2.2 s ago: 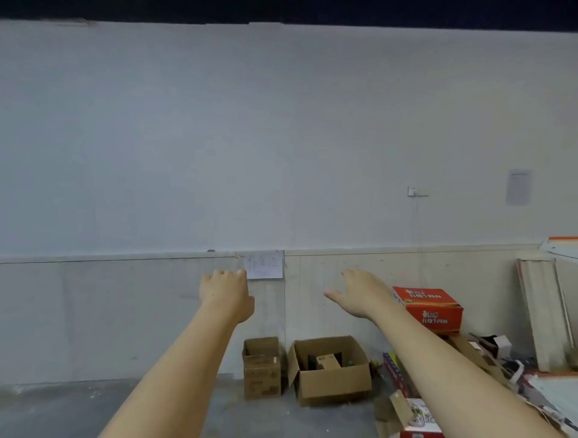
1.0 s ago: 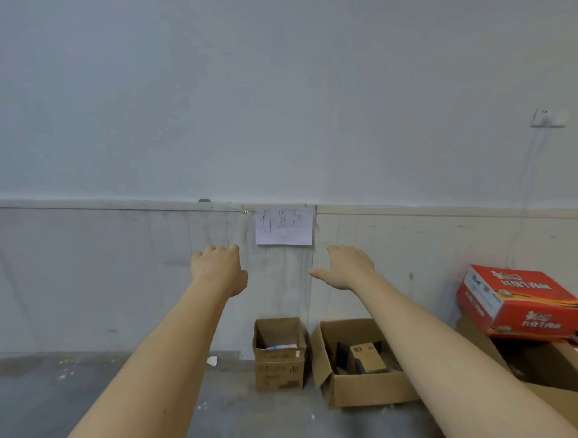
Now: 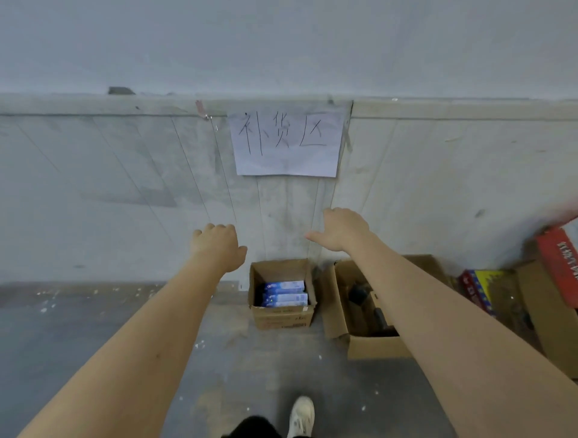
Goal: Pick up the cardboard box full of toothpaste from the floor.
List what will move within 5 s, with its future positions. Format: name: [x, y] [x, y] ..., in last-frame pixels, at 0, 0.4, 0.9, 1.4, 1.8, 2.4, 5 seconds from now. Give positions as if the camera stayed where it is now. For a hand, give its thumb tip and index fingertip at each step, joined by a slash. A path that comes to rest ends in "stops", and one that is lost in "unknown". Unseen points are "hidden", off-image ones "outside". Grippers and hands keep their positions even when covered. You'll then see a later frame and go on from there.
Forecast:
small open cardboard box: [282, 294] [282, 294] [282, 294] [282, 294] [282, 296] [284, 298] [102, 316]
left hand: [243, 240]/[227, 234] [251, 259]/[241, 254] [253, 266]/[241, 261] [258, 289]/[243, 292] [255, 291]/[252, 290] [258, 297]/[256, 296] [64, 361]/[50, 369]
right hand: [304, 230]/[327, 214] [305, 251]/[320, 242] [301, 265]/[313, 254] [304, 289]/[313, 281] [301, 293]/[309, 282] [303, 297]/[312, 282] [126, 275]/[128, 277]

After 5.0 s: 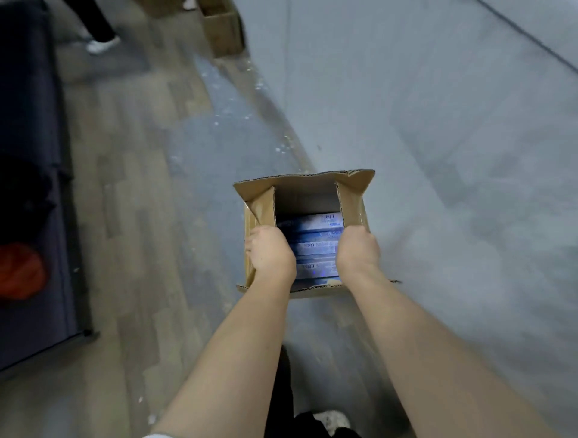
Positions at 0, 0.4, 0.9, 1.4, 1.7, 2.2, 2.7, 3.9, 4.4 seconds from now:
small open cardboard box: [307, 233] [204, 189] [122, 121] [58, 73] [23, 64] outside outside [58, 170] [57, 171]
left hand: [267, 253]/[257, 242] [159, 206]/[163, 201] [78, 141]/[82, 141] [25, 96]/[27, 100] outside/[1, 93] outside outside [62, 185]/[61, 191] [64, 187]/[50, 198]
right hand: [362, 245]/[358, 242] [255, 183]/[250, 186] [166, 98]/[167, 104] [96, 51]/[97, 59] [56, 40]/[59, 52] [7, 34]/[6, 42] [7, 64]/[8, 71] [62, 153]/[63, 155] [63, 155]/[48, 156]

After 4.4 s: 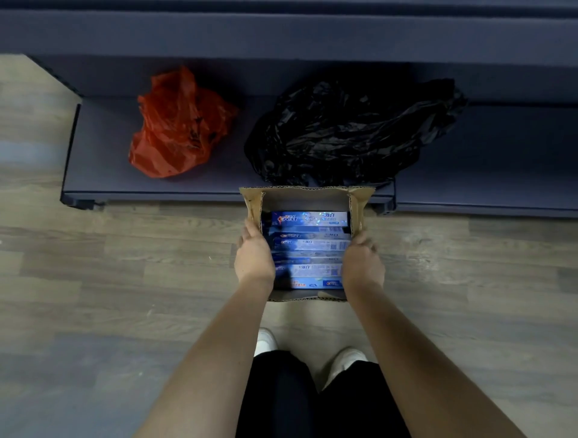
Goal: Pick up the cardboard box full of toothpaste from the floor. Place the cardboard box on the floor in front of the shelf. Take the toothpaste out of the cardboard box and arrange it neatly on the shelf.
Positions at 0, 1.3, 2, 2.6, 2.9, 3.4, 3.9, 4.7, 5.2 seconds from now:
blue and white toothpaste carton: [309, 270] [309, 270] [284, 262] [296, 233] [294, 232] [293, 235] [184, 203] hidden hidden
blue and white toothpaste carton: [310, 244] [310, 244] [311, 243] [313, 245] [313, 245] [313, 259] [337, 283] hidden hidden
left hand: [251, 256]/[244, 223] [311, 280]/[299, 242] [297, 258]/[294, 238] [290, 238]/[299, 217] [286, 237]/[298, 216] [288, 240]/[302, 217] [176, 254]/[203, 175] unknown
right hand: [356, 258]/[369, 228] [324, 265]/[319, 244] [332, 293]/[321, 268] [322, 263]/[322, 244] [319, 266]/[319, 248] [322, 257]/[317, 247] [393, 286]/[361, 229] unknown

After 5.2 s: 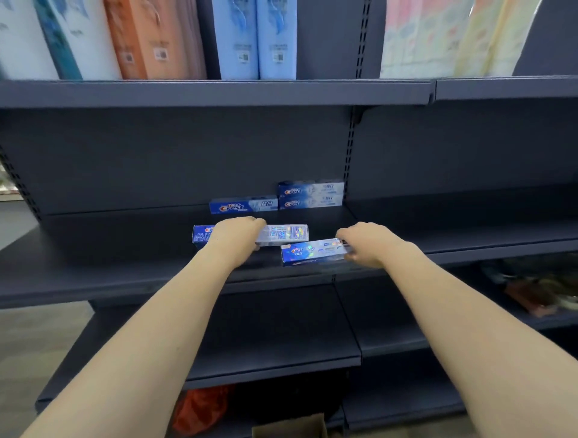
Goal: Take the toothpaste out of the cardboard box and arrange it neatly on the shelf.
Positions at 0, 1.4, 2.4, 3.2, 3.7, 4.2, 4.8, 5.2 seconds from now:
blue and white toothpaste carton: [322, 250] [303, 235] [324, 229] [317, 213] [315, 209] [314, 205] stops
left hand: [258, 238]/[261, 220] [258, 230]/[260, 208] [315, 224]/[324, 203] [308, 222]/[304, 208] [313, 222]/[305, 201] [314, 215]/[305, 193] [285, 210]/[269, 194] [255, 226]/[252, 228]
right hand: [347, 248]/[342, 241] [314, 233]/[307, 214] [338, 227]/[332, 222] [339, 208]/[332, 204] [332, 208]/[326, 198] [329, 204]/[325, 195] [301, 197]/[303, 198] [273, 211]/[279, 219]

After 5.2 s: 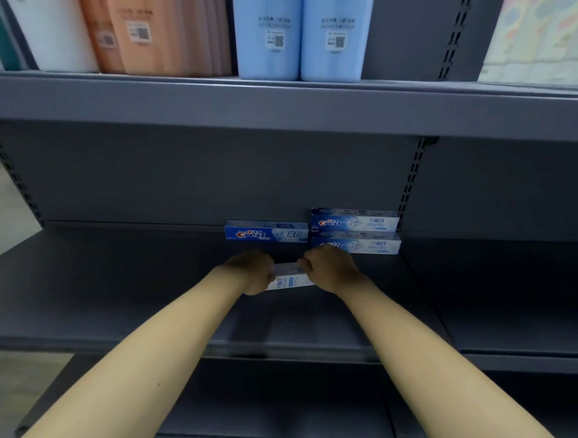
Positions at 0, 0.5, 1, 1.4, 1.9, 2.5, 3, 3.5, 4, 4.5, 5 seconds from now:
blue and white toothpaste carton: [275, 276] [285, 290] [285, 287] [334, 279] [338, 274] [360, 234] [357, 227] [356, 229] [357, 230] [357, 230] hidden
left hand: [274, 274]/[270, 273] [281, 299]/[280, 279] [281, 292]/[277, 274] [332, 278]/[331, 259] [335, 271]/[338, 251] [350, 228]/[353, 216] [349, 224]/[350, 210] [342, 240]/[338, 209] [341, 276]/[327, 244] [309, 422]/[311, 395] outside
right hand: [300, 255]/[307, 263] [306, 280]/[306, 277] [296, 290]/[291, 265] [351, 287]/[348, 263] [358, 276]/[347, 251] [380, 235]/[369, 214] [375, 227]/[367, 208] [382, 256]/[380, 224] [361, 284]/[362, 261] [337, 404]/[347, 370] outside

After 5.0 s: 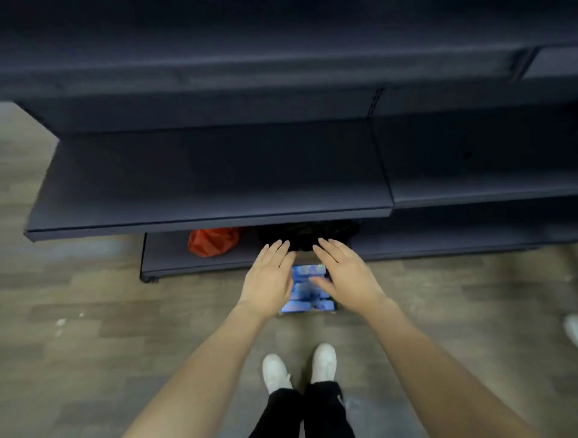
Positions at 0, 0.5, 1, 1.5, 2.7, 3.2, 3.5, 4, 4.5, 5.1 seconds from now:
blue and white toothpaste carton: hidden hidden [301, 286] [301, 286] [305, 283] [305, 282] [298, 277] [290, 261] [279, 221] [275, 24]
light blue toothpaste carton with red lettering: hidden hidden [302, 297] [302, 297] [307, 296] [308, 296] [310, 291] [315, 279] [336, 252] [404, 86]
left hand: [283, 284]/[287, 266] [292, 286]/[290, 265] [289, 286]/[291, 280] [287, 284]/[292, 278] [294, 285]/[299, 275] [292, 284]/[301, 272] [289, 282]/[296, 269] [278, 269]/[285, 245] [253, 244]/[270, 201] [237, 41]/outside
right hand: [315, 286]/[322, 257] [309, 287]/[308, 264] [314, 293]/[309, 284] [310, 294]/[307, 284] [314, 288]/[311, 282] [316, 294]/[314, 286] [320, 313]/[319, 299] [329, 283]/[316, 259] [362, 257]/[339, 225] [462, 93]/[421, 57]

